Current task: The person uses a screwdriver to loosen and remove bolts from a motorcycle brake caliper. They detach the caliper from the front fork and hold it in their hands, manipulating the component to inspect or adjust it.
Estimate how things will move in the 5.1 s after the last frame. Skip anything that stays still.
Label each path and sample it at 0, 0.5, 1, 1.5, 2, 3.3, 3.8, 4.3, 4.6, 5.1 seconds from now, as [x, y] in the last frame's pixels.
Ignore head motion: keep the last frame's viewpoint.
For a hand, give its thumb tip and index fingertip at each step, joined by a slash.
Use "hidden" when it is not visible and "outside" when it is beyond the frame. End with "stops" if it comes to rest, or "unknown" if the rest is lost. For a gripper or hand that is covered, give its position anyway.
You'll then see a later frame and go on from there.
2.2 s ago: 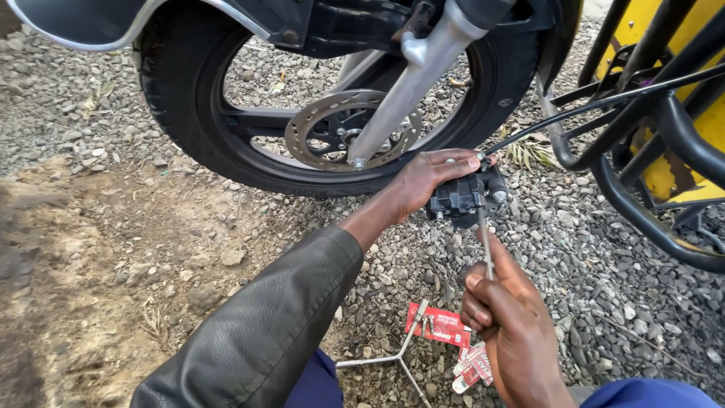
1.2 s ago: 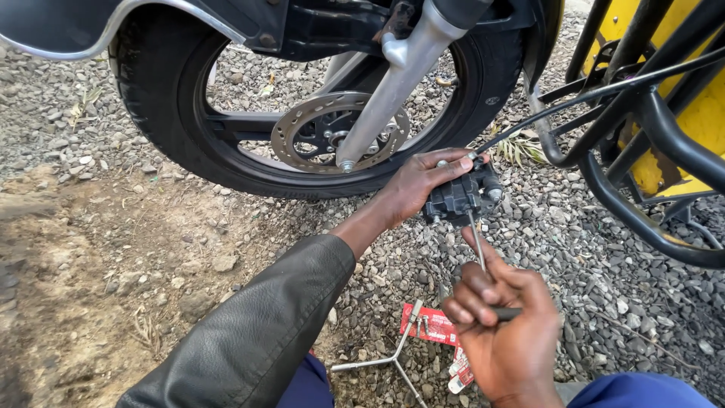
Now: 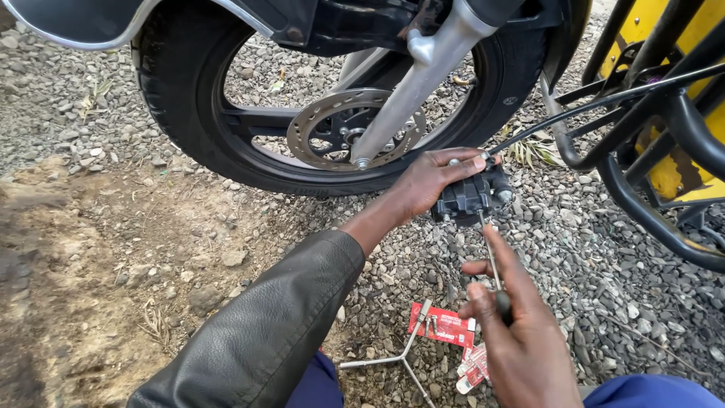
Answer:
black T-handle hex key: [496, 275] [484, 284] [493, 277] [501, 262] [496, 274] [488, 287] [479, 299] [485, 296] [491, 292] [493, 288]
right hand: [474, 300]/[492, 225] [463, 299]/[502, 230] [478, 289]/[499, 243] [530, 281]/[508, 258] [476, 294]/[506, 226] [502, 275]/[474, 249] [473, 271]/[465, 284] [488, 255]/[465, 258] [549, 313]/[460, 291] [488, 328]/[521, 242]

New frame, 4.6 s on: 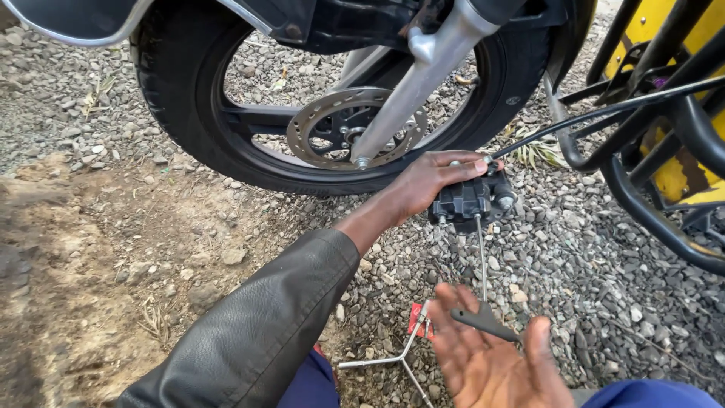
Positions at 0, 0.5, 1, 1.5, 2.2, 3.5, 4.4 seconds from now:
black T-handle hex key: [484, 290] [487, 287] [494, 285] [488, 285] [502, 286] [503, 288] [488, 293]
right hand: [542, 312]/[453, 290] [482, 326]/[517, 240] [491, 304]/[513, 256] [539, 314]/[433, 318] [489, 311]/[499, 249] [497, 325]/[493, 259] [497, 311]/[496, 259]

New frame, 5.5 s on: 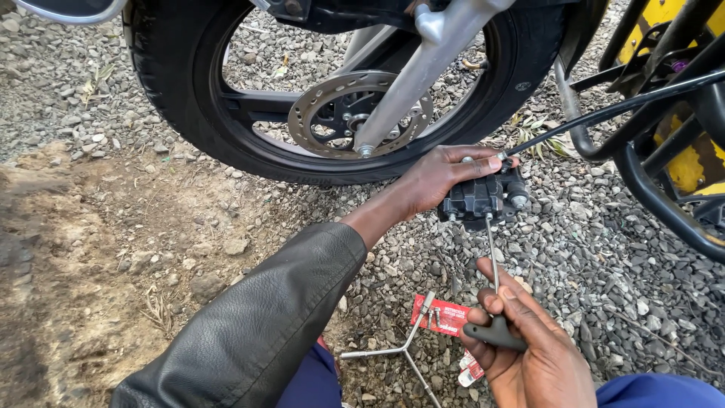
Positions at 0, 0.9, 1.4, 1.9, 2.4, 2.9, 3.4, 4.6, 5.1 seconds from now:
black brake caliper: [481, 196] [491, 201] [484, 202] [486, 206] [488, 206] [487, 204] [481, 196] [494, 210] [498, 213]
black T-handle hex key: [496, 295] [501, 301] [483, 303] [488, 305] [487, 308] [493, 307] [476, 338] [446, 298] [454, 304]
metal caliper pin bolt: [488, 218] [502, 223] [491, 225] [493, 229] [496, 230] [500, 225] [475, 240] hidden hidden
metal caliper pin bolt: [452, 218] [510, 212] [493, 213] [488, 215] [488, 220] [484, 220] [467, 213] [480, 240] [490, 241]
left hand: [496, 165]/[504, 154] [513, 168]/[513, 162] [505, 174]/[509, 167] [506, 177]/[513, 172] [509, 177]/[514, 171] [507, 173]/[513, 166] [496, 164]/[501, 157] [510, 182]/[516, 168] [516, 184]/[522, 171]
right hand: [503, 293]/[484, 263] [514, 268]/[484, 255] [480, 265]/[463, 264] [487, 262]/[465, 253] [490, 261]/[471, 249] [497, 231]/[479, 232] [475, 263]/[458, 269] [451, 268]/[436, 262] [482, 241]/[455, 239]

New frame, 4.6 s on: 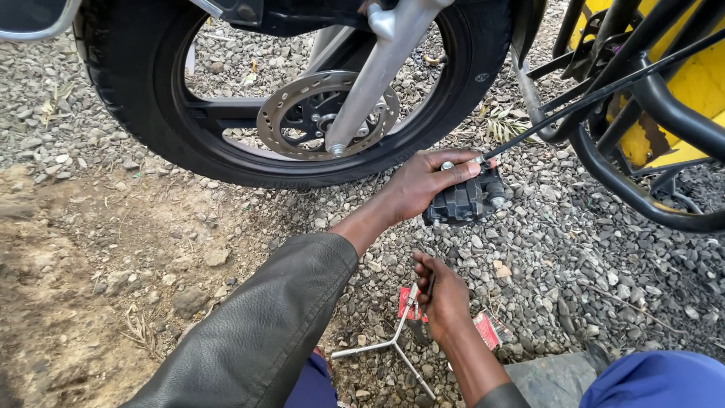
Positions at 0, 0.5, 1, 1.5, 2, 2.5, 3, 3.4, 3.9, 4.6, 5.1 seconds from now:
black brake caliper: [463, 198] [467, 200] [469, 200] [468, 194] [458, 205] [454, 217] [449, 230] [453, 224] [455, 245] [458, 244] [443, 237]
black T-handle hex key: [428, 289] [433, 293] [442, 306] [443, 310] hidden hidden hidden hidden [513, 271] [518, 266] [508, 273]
metal caliper pin bolt: hidden hidden [475, 242] [471, 244] [458, 273] [464, 281] [468, 288] [441, 309] stops
metal caliper pin bolt: [436, 223] [441, 224] [446, 226] [449, 226] [439, 256] [437, 298] [437, 310] stops
left hand: [476, 169]/[481, 156] [481, 171]/[487, 158] [482, 171]/[488, 159] [476, 165]/[481, 153] [467, 159]/[471, 160] [464, 156]/[475, 190] [466, 177]/[473, 203] [461, 156]/[474, 198] [454, 196]/[456, 222] [474, 242]/[440, 232] [445, 221]/[418, 223]
right hand: [430, 259]/[416, 255] [454, 229]/[429, 230] [431, 233]/[445, 239] [434, 239]/[444, 258] [440, 262]/[441, 289] [437, 306]/[433, 317] [456, 277]/[454, 281] [506, 193]/[521, 210] [451, 213]/[452, 225] [459, 207]/[451, 214] [441, 221]/[444, 212]

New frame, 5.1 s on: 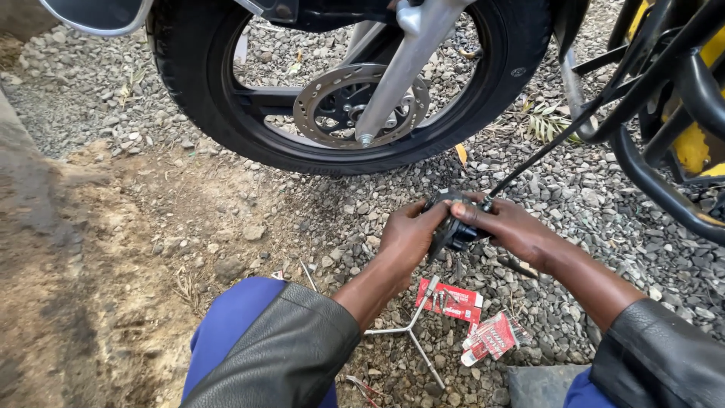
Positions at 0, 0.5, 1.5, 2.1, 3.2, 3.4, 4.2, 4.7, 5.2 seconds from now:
black brake caliper: [457, 224] [464, 218] [460, 213] [467, 212] [479, 187] [486, 180] [482, 207] [474, 176] [475, 174]
black T-handle hex key: [521, 265] [514, 258] [514, 247] [514, 247] [514, 266] [525, 258] [527, 271] [530, 262] [474, 325]
left hand: [457, 206]/[434, 210] [460, 197]/[436, 203] [463, 198]/[448, 221] [460, 200]/[438, 235] [432, 193]/[431, 195] [444, 203]/[445, 203] [497, 194]/[486, 179] [456, 138]/[481, 160] [447, 131]/[488, 159]
right hand: [454, 207]/[463, 201] [474, 198]/[473, 200] [473, 199]/[471, 188] [468, 198]/[477, 184] [508, 133]/[479, 183] [521, 121]/[483, 173] [525, 127]/[465, 179] [544, 156]/[512, 182] [491, 265]/[469, 262]

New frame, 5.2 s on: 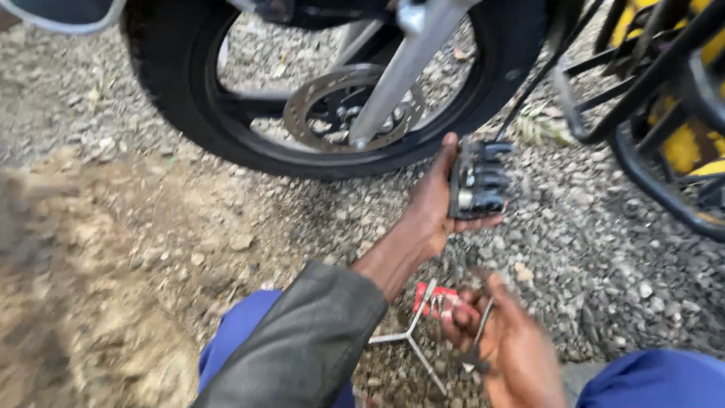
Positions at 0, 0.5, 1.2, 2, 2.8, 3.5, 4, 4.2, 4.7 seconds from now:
black brake caliper: [479, 180] [479, 178] [482, 187] [478, 186] [494, 191] [491, 193] [496, 192] [493, 191] [485, 195]
black T-handle hex key: [479, 334] [482, 297] [472, 254] [477, 246] [500, 244] [478, 246] stops
left hand: [451, 136]/[492, 164] [453, 136]/[491, 167] [443, 151]/[493, 182] [433, 154]/[499, 175] [454, 152]/[485, 198] [450, 157]/[491, 197] [454, 151]/[497, 197] [448, 156]/[492, 188] [439, 159]/[501, 189]
right hand: [496, 274]/[471, 269] [476, 274]/[447, 267] [480, 257]/[449, 267] [486, 260]/[466, 272] [488, 252]/[497, 242] [482, 258]/[486, 243] [480, 253]/[482, 246] [482, 253]/[481, 256] [478, 255]/[471, 255]

